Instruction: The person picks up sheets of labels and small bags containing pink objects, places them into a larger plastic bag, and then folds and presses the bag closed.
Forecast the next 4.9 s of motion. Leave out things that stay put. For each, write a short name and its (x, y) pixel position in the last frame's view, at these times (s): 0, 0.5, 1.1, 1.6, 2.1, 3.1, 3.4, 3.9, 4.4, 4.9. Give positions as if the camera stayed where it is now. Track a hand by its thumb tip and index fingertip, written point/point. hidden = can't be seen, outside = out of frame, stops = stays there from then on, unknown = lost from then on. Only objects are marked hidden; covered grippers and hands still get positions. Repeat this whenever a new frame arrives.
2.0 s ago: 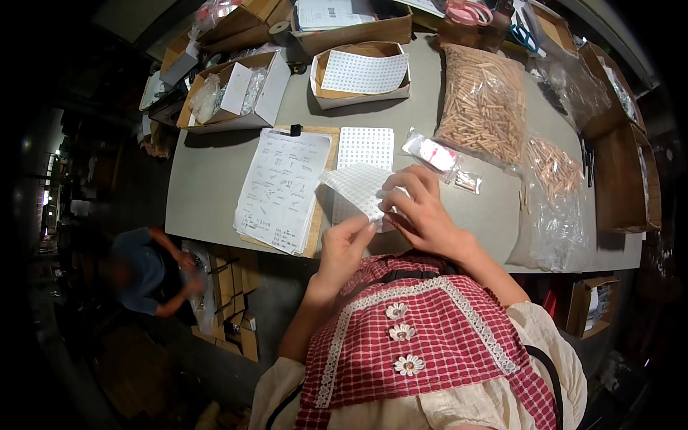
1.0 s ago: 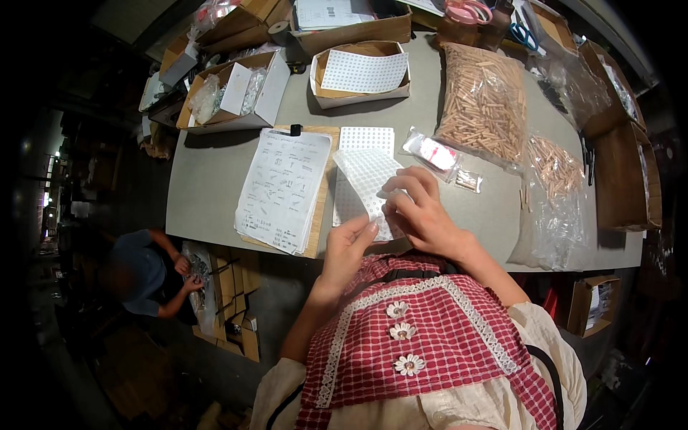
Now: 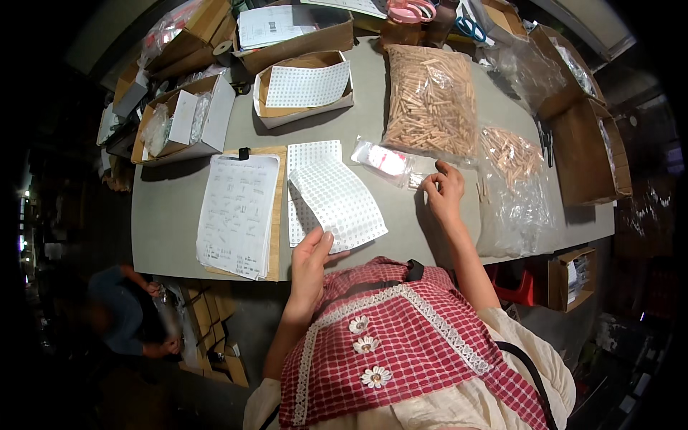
partly used white sticker sheet: (339, 202) (341, 202) (334, 203) (327, 199) (325, 202) (317, 200) (311, 204) (309, 201) (306, 201) (314, 201)
pink and white pack of small bags: (383, 160) (383, 160) (370, 152) (365, 149) (365, 144) (367, 128) (365, 132) (364, 135) stops
small clear bag of wooden dowels: (418, 181) (417, 196) stops
small empty clear zip bag: hidden hidden hidden hidden hidden hidden hidden hidden (381, 147) (356, 215)
left hand: (328, 233)/(343, 228) (329, 235)/(344, 229) (319, 236)/(328, 227) (314, 234)/(322, 223) (312, 233)/(321, 222) (305, 232)/(315, 218) (300, 234)/(307, 223) (296, 233)/(300, 220) (288, 235)/(294, 225) (311, 234)/(320, 225)
right hand: (426, 182)/(427, 183) (424, 191)/(432, 173) (398, 170)/(405, 168) (389, 166)/(387, 159) (388, 166)/(377, 155) (379, 146)/(372, 137) (380, 149)/(370, 138) (377, 146)/(378, 137) (392, 145)/(384, 134) (357, 218)/(352, 202)

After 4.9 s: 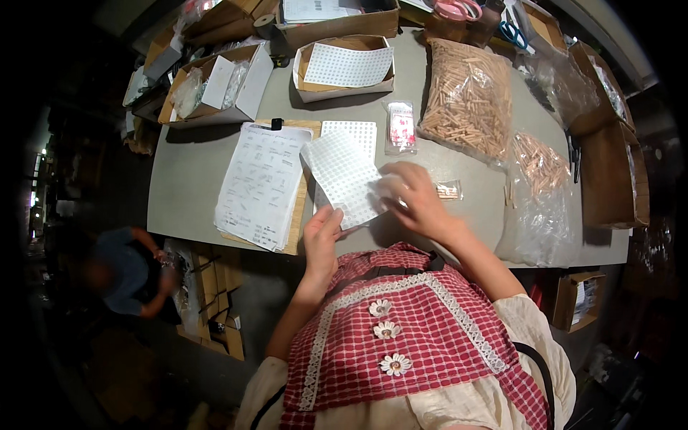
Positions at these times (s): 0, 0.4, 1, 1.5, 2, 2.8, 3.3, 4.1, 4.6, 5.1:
small clear bag of wooden dowels: (448, 190) (448, 190) (448, 190) (448, 190) (448, 190) hidden hidden (440, 181) (400, 84) (374, 44)
small empty clear zip bag: (389, 196) (417, 188) (417, 188) (417, 188) (417, 188) (417, 188) (413, 191) (438, 184) (392, 82) (378, 58)
left hand: (337, 211)/(347, 204) (338, 211)/(347, 201) (354, 221)/(348, 196) (338, 219)/(351, 200) (353, 217)/(360, 197) (313, 205)/(320, 192) (320, 206)/(325, 193) (325, 212)/(329, 200) (301, 192)/(291, 174) (284, 148)/(286, 137)
right hand: (387, 201)/(384, 184) (366, 210)/(364, 200) (366, 212)/(367, 201) (368, 208)/(370, 197) (370, 209)/(371, 198) (418, 187)/(419, 183) (422, 185)/(425, 178) (447, 183)/(450, 176) (400, 82)/(406, 69) (387, 46)/(378, 34)

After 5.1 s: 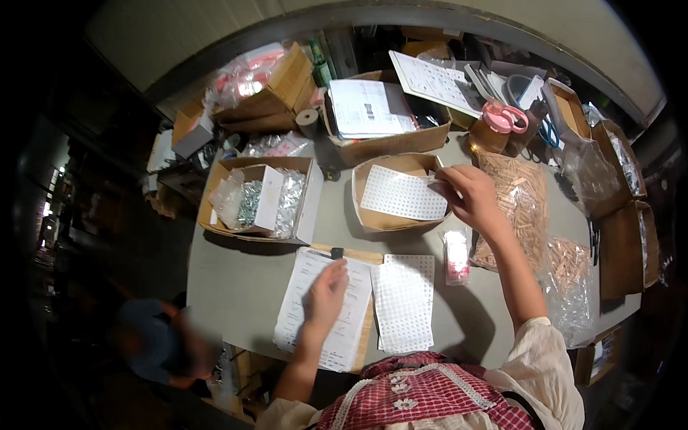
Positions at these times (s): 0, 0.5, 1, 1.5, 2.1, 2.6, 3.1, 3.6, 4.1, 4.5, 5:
partly used white sticker sheet: (404, 306) (404, 306) (404, 306) (404, 306) (404, 306) (404, 306) (398, 304) (410, 290) (436, 292) (443, 296) (447, 304)
small clear bag of wooden dowels: (439, 185) (432, 175) (438, 180) (395, 199) stops
small empty clear zip bag: (437, 193) (423, 167) (434, 171) (373, 207) stops
white sticker sheet with green marks: (403, 195) (406, 195) (357, 141) (313, 278) (324, 288) stops
left hand: (344, 278)/(343, 266) (419, 189)/(426, 179) (330, 152)/(330, 152) (298, 250)/(290, 238) (315, 336)/(308, 323) (380, 348)/(363, 339) (393, 333)/(374, 320) (398, 326)/(384, 304) (353, 318)/(341, 303) (414, 349)/(416, 327) (413, 349)/(417, 335)
right hand: (450, 186)/(443, 172) (439, 172)/(437, 167) (445, 175)/(444, 172) outside unknown

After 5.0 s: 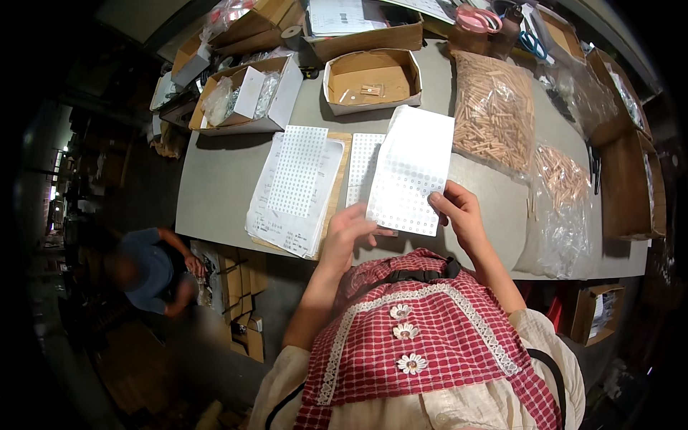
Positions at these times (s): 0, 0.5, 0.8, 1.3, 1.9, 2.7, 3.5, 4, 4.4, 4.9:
partly used white sticker sheet: (411, 171) (399, 170) (394, 167) (407, 168) (408, 170) (420, 175) (414, 183) (443, 173) (461, 183) (460, 184)
left hand: (374, 221)/(383, 211) (375, 221)/(379, 209) (374, 220)/(377, 208) (389, 229)/(390, 217) (393, 231)/(394, 221) (394, 235)/(396, 224) (398, 238)/(398, 218) (384, 228)/(382, 208) (382, 177)/(384, 158) (381, 156)/(392, 144)
right hand: (432, 196)/(425, 188) (432, 207)/(425, 191) (424, 218)/(419, 183) (421, 219)/(419, 183) (421, 211)/(420, 179) (433, 198)/(432, 168) (426, 202)/(427, 175) (452, 189)/(461, 168) (467, 196)/(480, 177) (466, 199)/(479, 180)

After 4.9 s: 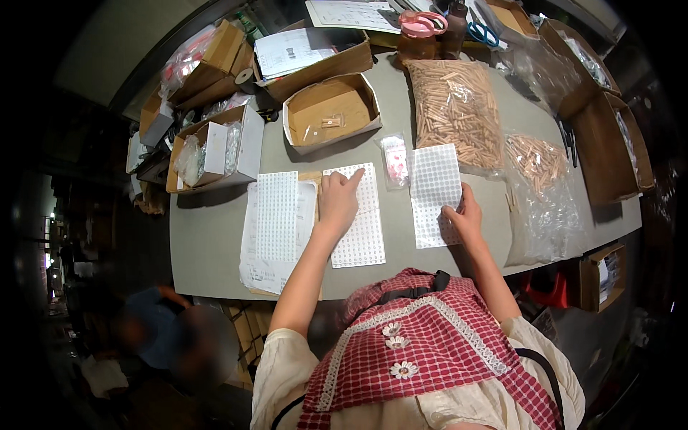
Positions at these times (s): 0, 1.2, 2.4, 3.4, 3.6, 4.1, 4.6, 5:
left hand: (353, 186)/(362, 172) (346, 181)/(344, 174) (362, 191)/(349, 169) (382, 198)/(359, 180) stops
right hand: (445, 208)/(455, 186) (447, 204)/(460, 179) (396, 178)/(373, 154) (389, 182)/(375, 166) stops

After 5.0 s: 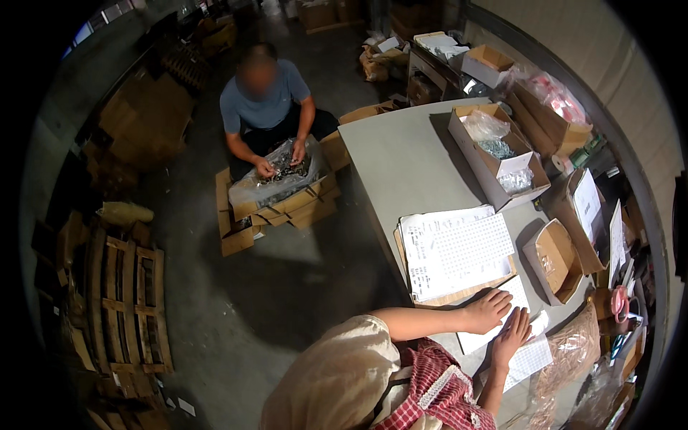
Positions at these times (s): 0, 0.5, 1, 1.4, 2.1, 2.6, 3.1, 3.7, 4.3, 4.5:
left hand: (498, 323)/(508, 302) (497, 322)/(507, 301) (497, 322)/(507, 301) (497, 322)/(507, 301) (495, 321)/(505, 303) (489, 326)/(503, 317) (471, 345)/(490, 327) (462, 345)/(479, 326) (454, 343)/(471, 324) (459, 343)/(479, 320)
right hand: (510, 324)/(519, 308) (509, 323)/(517, 307) (509, 323)/(517, 306) (509, 324)/(518, 307) (506, 326)/(515, 309) (509, 323)/(522, 313) (510, 321)/(521, 309) (509, 322)/(523, 304) (498, 320)/(498, 302) (504, 317)/(511, 290)

